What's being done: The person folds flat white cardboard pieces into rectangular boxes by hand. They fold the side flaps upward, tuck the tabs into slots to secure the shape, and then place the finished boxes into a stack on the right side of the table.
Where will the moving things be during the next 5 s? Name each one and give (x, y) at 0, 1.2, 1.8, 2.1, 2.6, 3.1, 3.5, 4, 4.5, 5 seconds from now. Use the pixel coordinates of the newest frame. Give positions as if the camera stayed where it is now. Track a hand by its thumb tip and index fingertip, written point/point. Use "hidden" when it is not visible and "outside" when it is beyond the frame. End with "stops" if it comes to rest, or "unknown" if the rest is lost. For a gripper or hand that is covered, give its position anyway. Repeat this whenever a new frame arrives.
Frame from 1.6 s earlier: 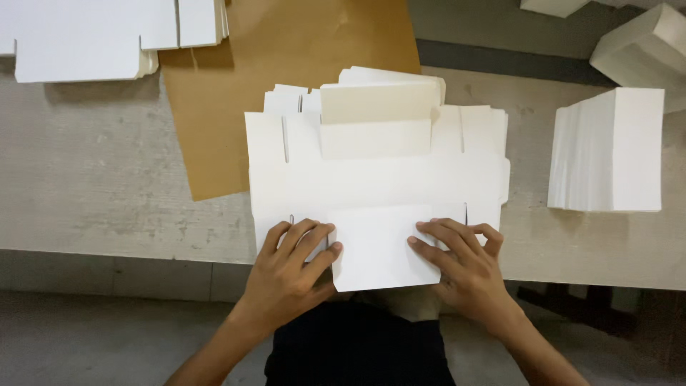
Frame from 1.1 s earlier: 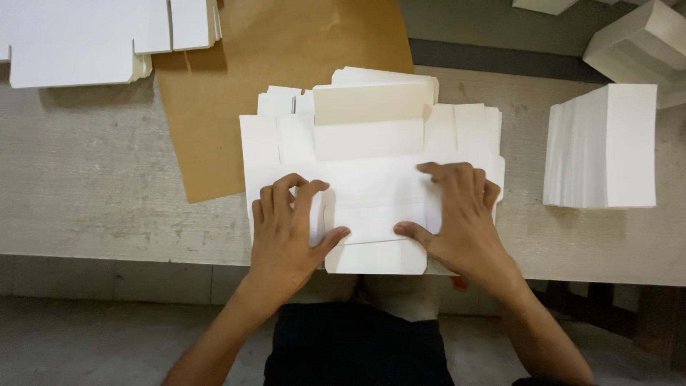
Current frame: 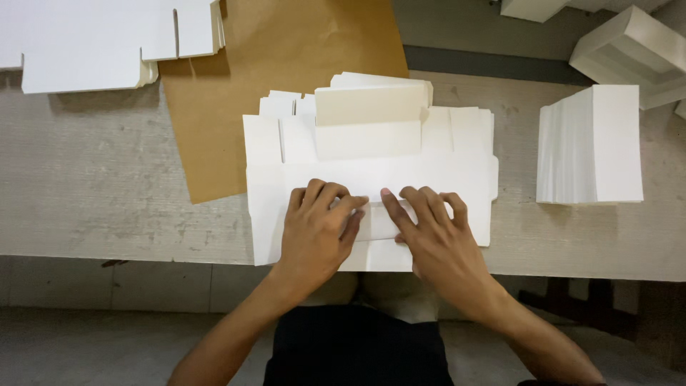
white cardboard folding box: (368, 177) (366, 180) (378, 187) (357, 210) (351, 185) (346, 177) (357, 163) (365, 159) (361, 158) (362, 153)
left hand: (359, 214)/(361, 207) (352, 241)/(379, 227) (253, 206)/(321, 174) (302, 292)/(352, 245) (340, 277)/(332, 208) (348, 257)/(328, 191) (342, 222)/(343, 226) (353, 231)/(350, 210) (351, 226)/(358, 198) (356, 219)/(355, 210)
right hand: (400, 237)/(386, 202) (472, 226)/(450, 186) (465, 246)/(446, 241) (448, 303)/(414, 273) (385, 228)/(402, 211) (346, 272)/(353, 183) (397, 228)/(400, 198) (384, 232)/(398, 205) (381, 244)/(383, 182) (386, 243)/(372, 211)

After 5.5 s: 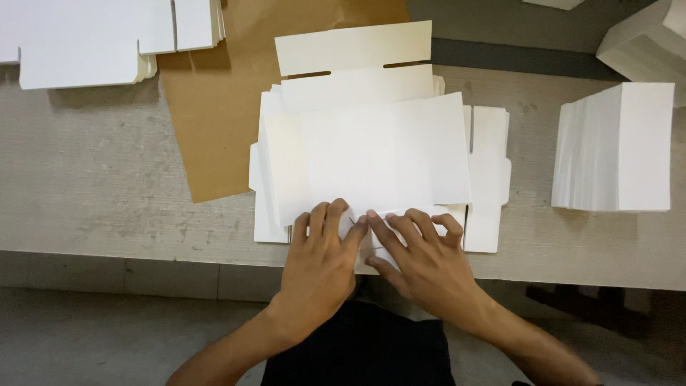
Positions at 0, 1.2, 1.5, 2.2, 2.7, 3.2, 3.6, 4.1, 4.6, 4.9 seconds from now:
white cardboard folding box: (368, 155) (362, 172) (375, 195) (376, 203) (377, 204) (374, 197) stops
left hand: (345, 250)/(363, 217) (276, 165)/(246, 134) (304, 200)/(323, 197) (315, 201)/(323, 208) (321, 243)/(311, 227) (331, 225)/(320, 221) (329, 229)/(351, 222) (328, 232)/(346, 231) (336, 230)/(349, 223) (334, 231)/(349, 225)
right hand: (373, 253)/(373, 215) (438, 220)/(424, 228) (456, 216)/(421, 224) (446, 204)/(419, 214) (433, 266)/(430, 235) (409, 220)/(423, 217) (426, 225)/(405, 228) (426, 223)/(406, 229) (420, 298)/(397, 222) (416, 254)/(401, 220)

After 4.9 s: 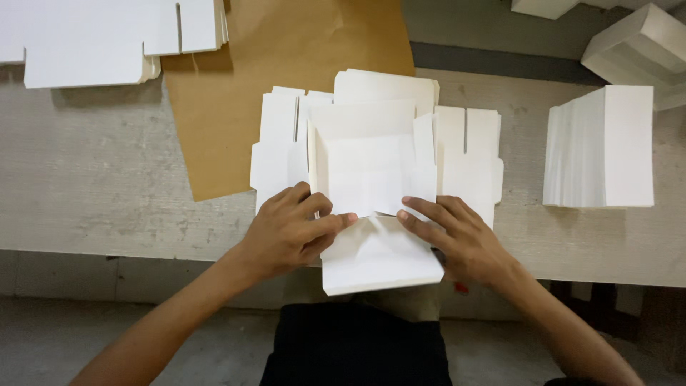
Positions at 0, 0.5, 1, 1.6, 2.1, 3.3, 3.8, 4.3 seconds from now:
white cardboard folding box: (373, 193) (374, 182) (374, 175) (391, 174) (361, 169) (376, 191) stops
left hand: (334, 229)/(348, 223) (334, 238)/(349, 228) (331, 208)/(339, 173) (385, 180)/(387, 150) (407, 200)/(403, 178) (347, 230)/(350, 229) (333, 227)/(346, 220) (338, 229)/(341, 221)
right hand: (413, 252)/(399, 218) (413, 223)/(403, 215) (410, 216)/(421, 202) (415, 223)/(418, 202) (408, 222)/(412, 198) (380, 264)/(384, 249) (382, 266)/(382, 237) (386, 264)/(382, 244)

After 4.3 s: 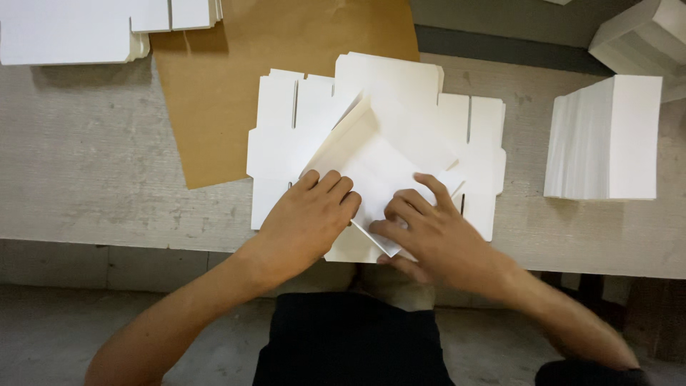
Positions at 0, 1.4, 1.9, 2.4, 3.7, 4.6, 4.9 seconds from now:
white cardboard folding box: (375, 177) (356, 179) (353, 178) (361, 176) (372, 179) (362, 205) (363, 203)
left hand: (339, 220)/(342, 212) (372, 263)/(363, 247) (359, 256)/(357, 248) (352, 251)/(343, 239) (333, 196)/(317, 212) (333, 228)/(311, 218) (327, 215)/(339, 212)
right hand: (387, 256)/(384, 235) (378, 248)/(381, 230) (385, 241)/(383, 231) (419, 218)/(428, 197) (366, 266)/(376, 226) (383, 196)/(406, 200) (394, 207)/(386, 196)

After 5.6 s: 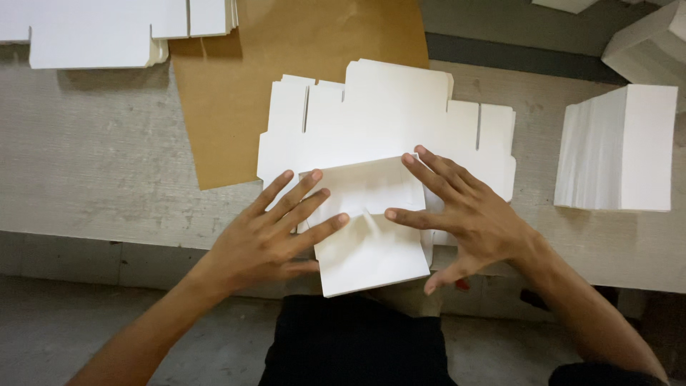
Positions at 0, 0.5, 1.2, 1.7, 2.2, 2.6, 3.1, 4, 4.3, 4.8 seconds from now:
white cardboard folding box: (367, 209) (364, 197) (360, 191) (360, 190) (362, 190) (356, 205) (351, 194) (367, 204) (382, 194) (380, 197)
left hand: (330, 280)/(348, 220) (325, 232)/(345, 219) (328, 212)/(325, 203) (340, 228)/(314, 219) (306, 216)/(303, 213) (317, 204)/(327, 199) (349, 231)/(354, 220) (348, 240)/(337, 234) (353, 247)/(353, 237) (370, 251)/(353, 240)
right hand: (425, 293)/(387, 214) (398, 220)/(384, 211) (392, 200)/(409, 187) (391, 208)/(413, 199) (429, 205)/(417, 208) (418, 257)/(372, 246) (375, 264)/(375, 235) (417, 216)/(423, 216) (373, 255)/(381, 237) (378, 240)/(386, 221)

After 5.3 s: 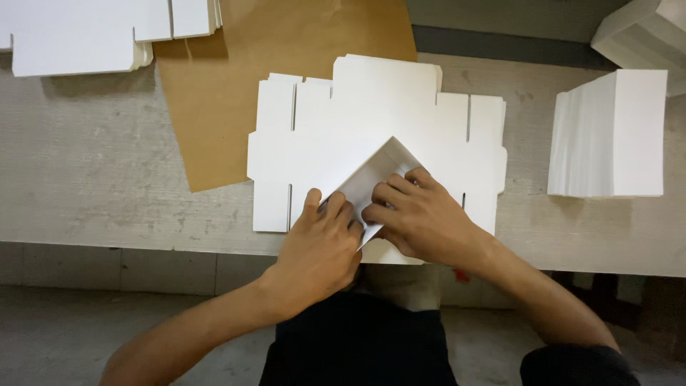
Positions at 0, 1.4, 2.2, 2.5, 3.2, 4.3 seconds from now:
white cardboard folding box: (373, 191) (407, 212) (485, 186) (484, 187) (483, 197) (400, 199)
white rectangular insert card: (640, 133) (640, 133) (640, 133) (638, 142) (636, 165) (404, 198)
left hand: (358, 247)/(348, 234) (351, 197)/(394, 187) (444, 190)/(479, 171) (444, 193)/(476, 174) (447, 221)/(463, 193) (365, 160)/(386, 136)
right hand: (376, 233)/(377, 219) (410, 287)/(423, 250) (601, 204)/(636, 177) (630, 215)/(636, 187) (605, 217)/(617, 215) (413, 252)/(397, 237)

